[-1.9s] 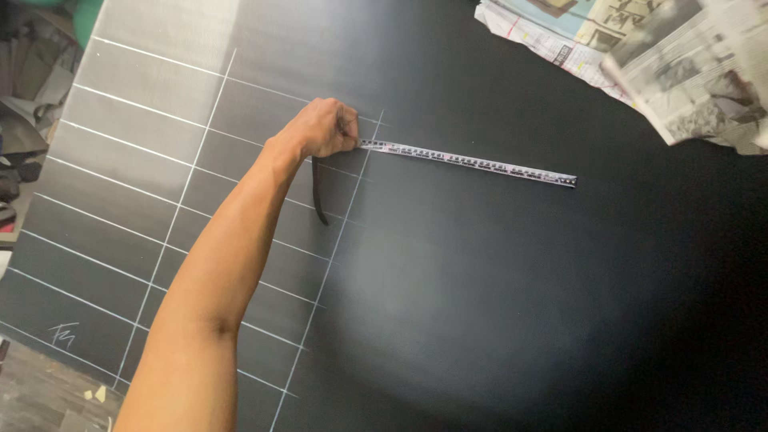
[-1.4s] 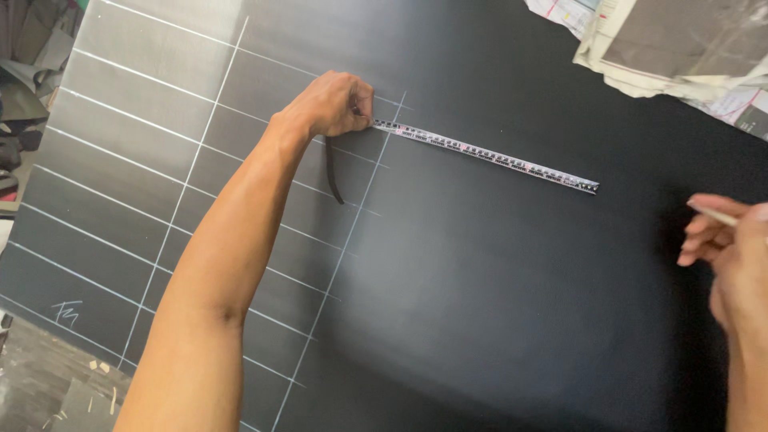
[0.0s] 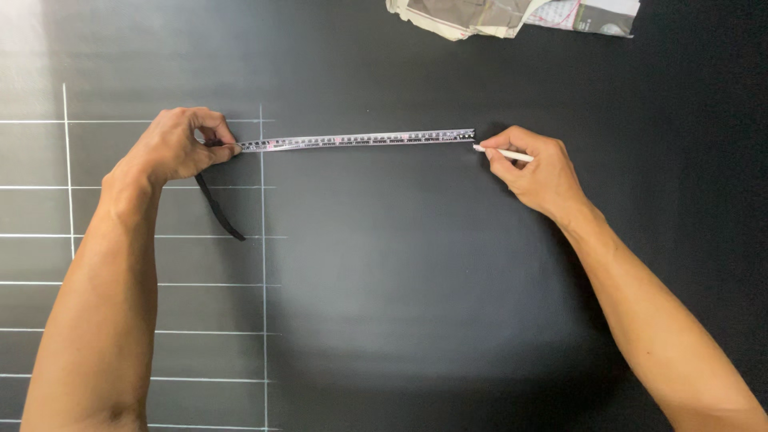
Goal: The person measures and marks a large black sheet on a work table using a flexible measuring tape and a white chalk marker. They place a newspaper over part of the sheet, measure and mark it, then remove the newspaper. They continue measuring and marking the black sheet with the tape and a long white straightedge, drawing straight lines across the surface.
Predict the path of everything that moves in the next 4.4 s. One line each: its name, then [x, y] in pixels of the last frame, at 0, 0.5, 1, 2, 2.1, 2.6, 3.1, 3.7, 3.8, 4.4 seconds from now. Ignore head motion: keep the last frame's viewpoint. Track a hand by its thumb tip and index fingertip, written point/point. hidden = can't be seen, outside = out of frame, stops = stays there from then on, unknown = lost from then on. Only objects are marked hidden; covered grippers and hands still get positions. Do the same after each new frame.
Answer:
tape measure with black strap: [342, 140] [336, 138] [467, 144] [548, 134] [546, 134] [546, 139] [550, 136] stops
white chalk marker: [505, 152] [501, 148] [629, 216] [746, 187] [742, 178] [726, 182] [723, 178] [717, 176] [718, 176] [729, 179]
left hand: [231, 155]/[231, 148] [220, 151]/[224, 144] [351, 139]/[353, 128] [424, 129]/[423, 126] [421, 130]/[421, 126] [426, 130]/[427, 124] [431, 129]/[432, 123] stops
right hand: [490, 160]/[486, 152] [486, 155]/[481, 149] [607, 218]/[608, 205] [738, 179]/[722, 177] [734, 170]/[719, 168] [707, 172]/[704, 168] [702, 171]/[698, 168] [695, 171]/[691, 167] [696, 170]/[693, 166] [705, 174]/[700, 170]

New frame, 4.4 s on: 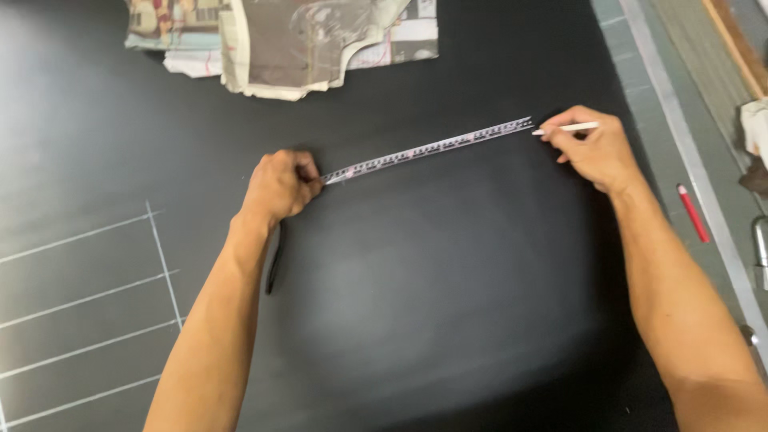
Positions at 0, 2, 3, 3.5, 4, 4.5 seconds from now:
tape measure with black strap: [419, 151] hidden [374, 44] [376, 72] [324, 265] [344, 219]
white chalk marker: [566, 128] hidden hidden [391, 243] [532, 306] [396, 279]
newspaper pattern with Business headline: [298, 46] [248, 48] [445, 115] [429, 135] [376, 267] [396, 274]
left hand: [314, 187]/[313, 181] [221, 257]/[218, 262] [307, 163]/[308, 165] [311, 152]/[306, 150] [279, 356]/[272, 357] [306, 320]/[291, 304]
right hand: [548, 131]/[544, 129] [381, 151]/[364, 99] [649, 116]/[657, 104] [370, 278]/[372, 239] [506, 318]/[503, 305] [377, 303]/[379, 268]

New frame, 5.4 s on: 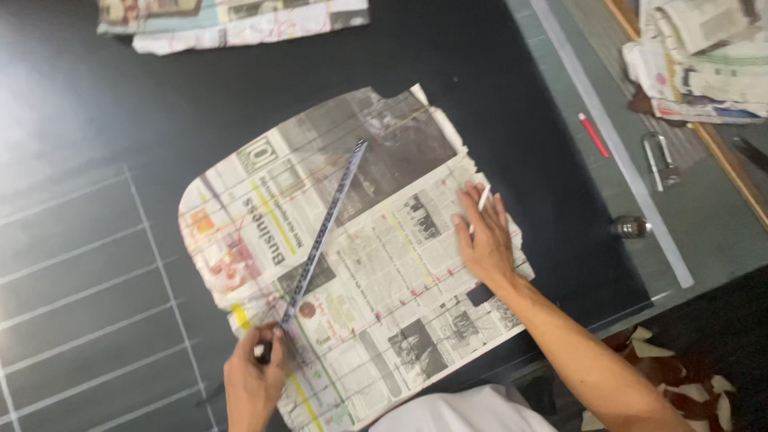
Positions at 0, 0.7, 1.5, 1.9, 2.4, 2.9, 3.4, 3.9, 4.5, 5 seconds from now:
tape measure with black strap: [320, 240] [319, 311] [309, 283] [292, 287] [311, 291] [265, 287] [266, 289] [298, 344] [297, 357] [306, 352]
white chalk marker: [482, 200] [414, 216] [354, 263] [398, 219] [400, 189] [399, 183] [404, 184] [391, 282] stops
newspaper pattern with Business headline: [354, 252] [347, 268] [347, 268] [346, 263] [343, 239] [335, 256] stops
left hand: [282, 332]/[275, 328] [256, 382]/[248, 374] [272, 323]/[263, 303] [261, 322]/[249, 308] [274, 325]/[266, 324] [233, 316]/[228, 312] [233, 319]/[228, 316] [259, 370]/[255, 368] [260, 386]/[257, 384] [273, 380]/[268, 377]
right hand: [459, 219]/[464, 189] [392, 244]/[388, 234] [347, 294]/[334, 263] [380, 256]/[374, 219] [389, 231]/[380, 190] [396, 237]/[384, 188] [399, 229]/[385, 189] [388, 314]/[370, 291] [386, 319]/[368, 296] [385, 319]/[369, 294]

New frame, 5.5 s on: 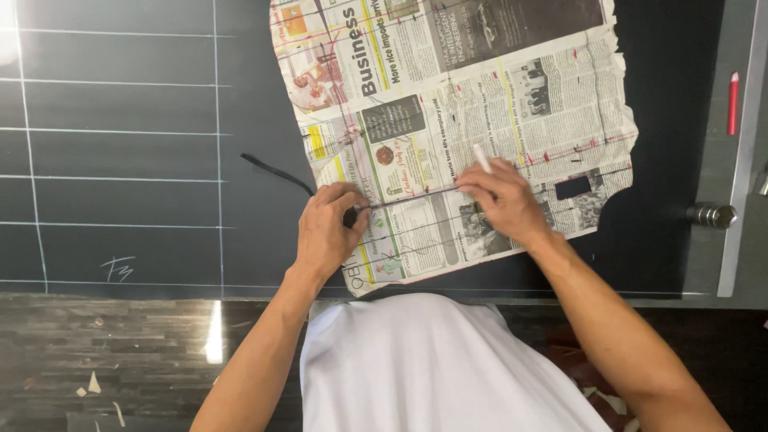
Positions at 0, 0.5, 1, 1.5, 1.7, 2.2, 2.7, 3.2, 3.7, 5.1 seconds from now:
tape measure with black strap: [406, 199] [484, 174] [484, 173] [491, 165] [492, 166] [490, 164] [518, 154] [520, 148] [516, 144] [522, 113]
white chalk marker: [482, 161] [656, 115] [654, 114] [662, 124] [661, 126] [660, 135] [647, 138] [648, 131] [641, 128] [585, 174]
newspaper pattern with Business headline: [456, 110] [456, 110] [456, 110] [456, 110] [456, 110] [456, 110] [456, 110] [456, 110] [456, 110] [546, 87]
left hand: [365, 215]/[363, 206] [366, 212]/[365, 206] [367, 208]/[368, 204] [362, 208]/[364, 203] [363, 208]/[366, 201] [357, 206]/[360, 201] [392, 197]/[395, 191] [405, 198]/[408, 189] [404, 198]/[407, 186] [416, 190]/[407, 187]
right hand: [470, 187]/[466, 182] [618, 138]/[611, 134] [616, 138]/[608, 136] [621, 139]/[630, 110] [623, 138]/[630, 113] [614, 148]/[631, 121] [604, 152]/[634, 120] [607, 149]/[631, 115] [604, 150]/[620, 120] [573, 197]/[573, 163]

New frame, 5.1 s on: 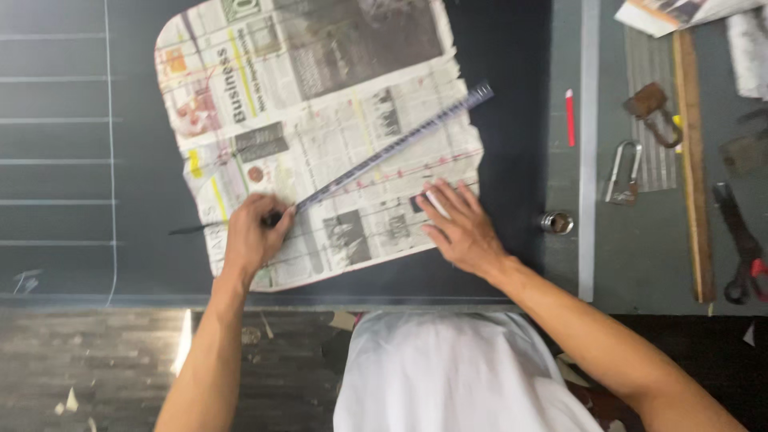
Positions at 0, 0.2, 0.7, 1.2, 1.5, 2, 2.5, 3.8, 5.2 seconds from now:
tape measure with black strap: [384, 152] [315, 137] [439, 285] [447, 290] [453, 283] [449, 274] [449, 276] [449, 276] [288, 304]
white chalk marker: [436, 204] [414, 174] [427, 171] [458, 191] [456, 215] [481, 218] [488, 229] [481, 234] [443, 210]
newspaper pattern with Business headline: [322, 126] [304, 131] [335, 122] stops
left hand: [289, 216]/[283, 213] [293, 269]/[291, 272] [423, 376]/[419, 375] [438, 353]/[433, 352] [448, 311]/[444, 312] [447, 305]/[443, 314] [448, 306]/[444, 316] [450, 307]/[447, 317] [295, 331]/[295, 338]
right hand: [428, 223]/[423, 194] [403, 197]/[400, 167] [423, 184]/[413, 184] [457, 229]/[449, 219] [454, 252]/[447, 242] [475, 217]/[453, 209] [475, 240]/[468, 236] [474, 245]/[467, 241] [431, 222]/[427, 219]

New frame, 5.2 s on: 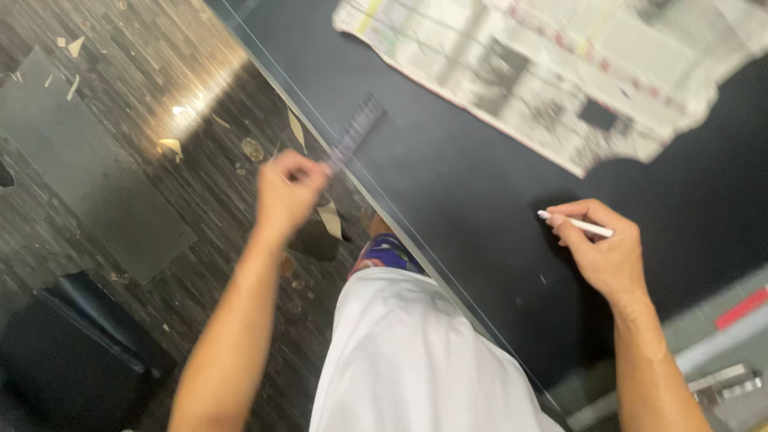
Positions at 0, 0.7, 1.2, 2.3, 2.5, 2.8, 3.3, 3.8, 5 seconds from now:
tape measure with black strap: [348, 144] [341, 70] [336, 72] [336, 71] [334, 69] [335, 76] [333, 73] [425, 71] outside
white chalk marker: [576, 223] [521, 159] [468, 94] [383, 33] [386, 35] [382, 36] outside [587, 111] outside
newspaper pattern with Business headline: [576, 66] [576, 66] [576, 66] [576, 66] [576, 66] [576, 66] [635, 4] [666, 99] [666, 99]
left hand: [328, 171]/[321, 177] [316, 94]/[307, 96] [310, 97]/[303, 98] [307, 98]/[301, 100] [307, 97]/[302, 100] [310, 101]/[303, 104] [309, 96]/[303, 99] [386, 81]/[379, 81] [366, 33]/[359, 35]
right hand: [552, 221]/[549, 215] [501, 155]/[498, 152] [449, 95]/[448, 93] [368, 39]/[370, 33] [371, 40]/[374, 35] [367, 42]/[370, 34] [537, 4]/outside [559, 96]/[578, 62] outside

